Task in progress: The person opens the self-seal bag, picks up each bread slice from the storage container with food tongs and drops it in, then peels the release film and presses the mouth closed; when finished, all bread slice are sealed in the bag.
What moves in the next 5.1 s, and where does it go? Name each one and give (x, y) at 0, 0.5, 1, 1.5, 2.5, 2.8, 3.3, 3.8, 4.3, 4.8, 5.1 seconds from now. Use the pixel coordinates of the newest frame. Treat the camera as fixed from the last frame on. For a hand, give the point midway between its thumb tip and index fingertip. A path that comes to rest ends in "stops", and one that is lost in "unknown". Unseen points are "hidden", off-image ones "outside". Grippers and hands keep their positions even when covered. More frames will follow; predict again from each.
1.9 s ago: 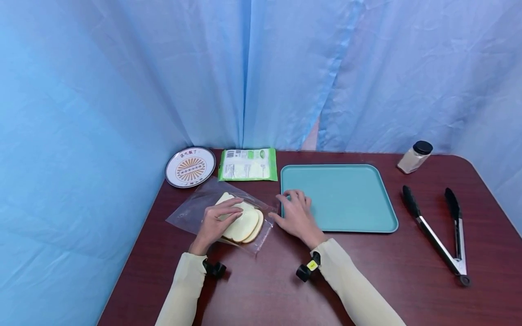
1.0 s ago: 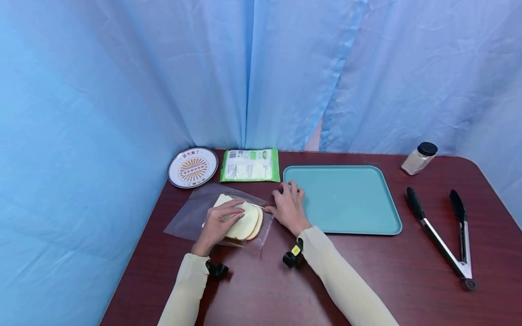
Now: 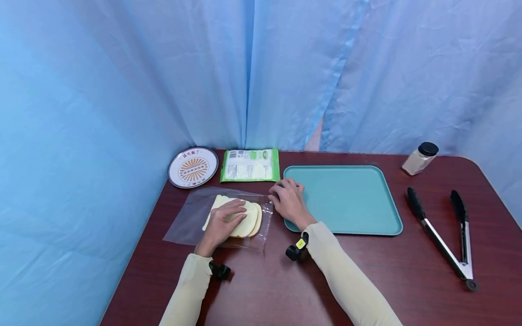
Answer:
left hand: (251, 212) (253, 214) (258, 218) (257, 219) (265, 209) (270, 207) stops
right hand: (273, 193) (274, 195) (272, 196) (273, 199) (274, 202) (274, 202) (274, 201) (275, 204) (275, 205) (272, 203) (271, 202)

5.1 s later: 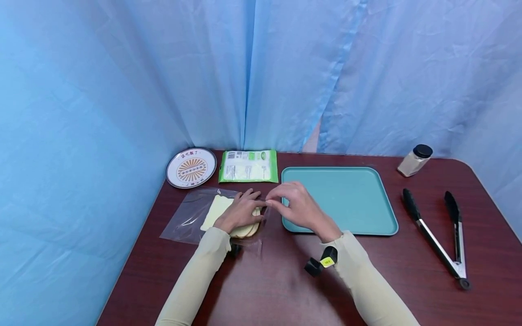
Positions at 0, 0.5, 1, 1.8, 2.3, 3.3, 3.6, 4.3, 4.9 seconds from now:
thin clear release film strip: (262, 225) (263, 226) (268, 225) (278, 221) (277, 227) (275, 216) stops
right hand: (270, 201) (271, 200) (274, 198) (293, 189) (286, 194) (277, 192) (276, 190) (276, 189) (274, 201)

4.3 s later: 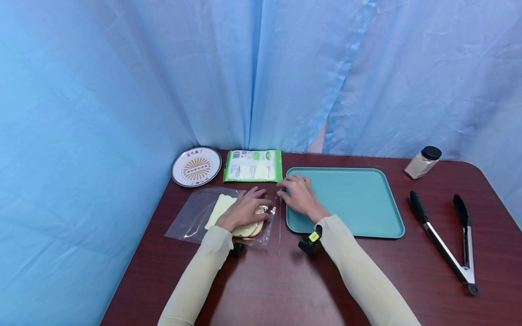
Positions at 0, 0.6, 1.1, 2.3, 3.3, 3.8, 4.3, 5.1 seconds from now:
clear self-seal bag with bread slices: (223, 217) (225, 218) (225, 218) (226, 220) (228, 240) (231, 245) (239, 246) (239, 245)
left hand: (274, 208) (271, 204) (261, 186) (260, 195) (233, 202) (225, 211) (221, 216) (223, 209)
right hand: (280, 189) (279, 201) (272, 230) (273, 242) (277, 216) (273, 205) (270, 197) (280, 213)

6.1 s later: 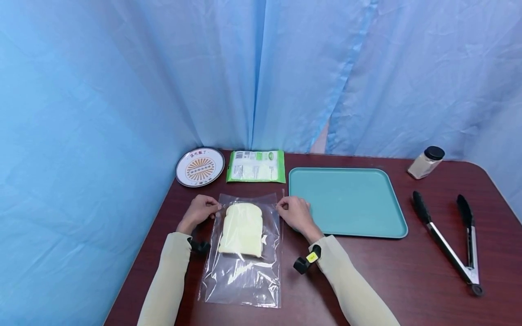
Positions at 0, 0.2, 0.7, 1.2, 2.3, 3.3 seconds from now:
clear self-seal bag with bread slices: (243, 244) (242, 243) (243, 243) (243, 239) (244, 211) (248, 201)
left hand: (225, 206) (226, 206) (226, 204) (222, 201) (204, 185) (199, 177)
right hand: (281, 206) (281, 206) (279, 206) (280, 203) (286, 185) (290, 173)

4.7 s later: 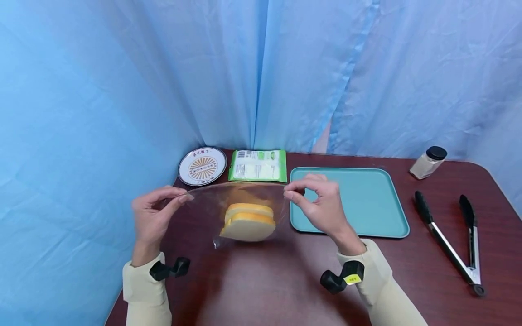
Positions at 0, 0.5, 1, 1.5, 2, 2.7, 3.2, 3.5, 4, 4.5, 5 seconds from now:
clear self-seal bag with bread slices: (245, 216) (228, 234) (236, 226) (235, 235) (236, 236) stops
left hand: (193, 194) (180, 199) (207, 181) (210, 195) (223, 191) (228, 186) (233, 186) (232, 188) (231, 189) (229, 193) (227, 194)
right hand: (289, 193) (272, 208) (276, 187) (277, 199) (282, 203) (279, 195) stops

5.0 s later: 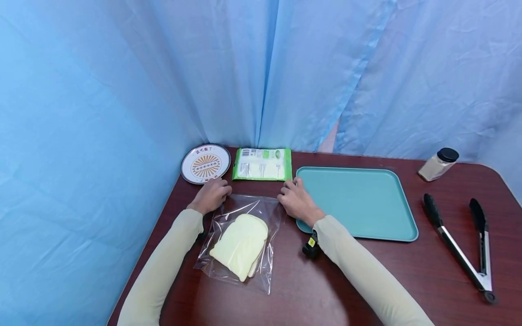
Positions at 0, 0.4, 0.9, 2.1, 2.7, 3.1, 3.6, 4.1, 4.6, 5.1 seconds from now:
left hand: (231, 193) (227, 193) (218, 186) (239, 204) (239, 205) (238, 204) (240, 201) (247, 205) (251, 203) (256, 207)
right hand: (287, 196) (288, 199) (289, 200) (289, 200) (273, 204) (275, 205) (272, 206) (267, 208) (262, 207) (260, 207)

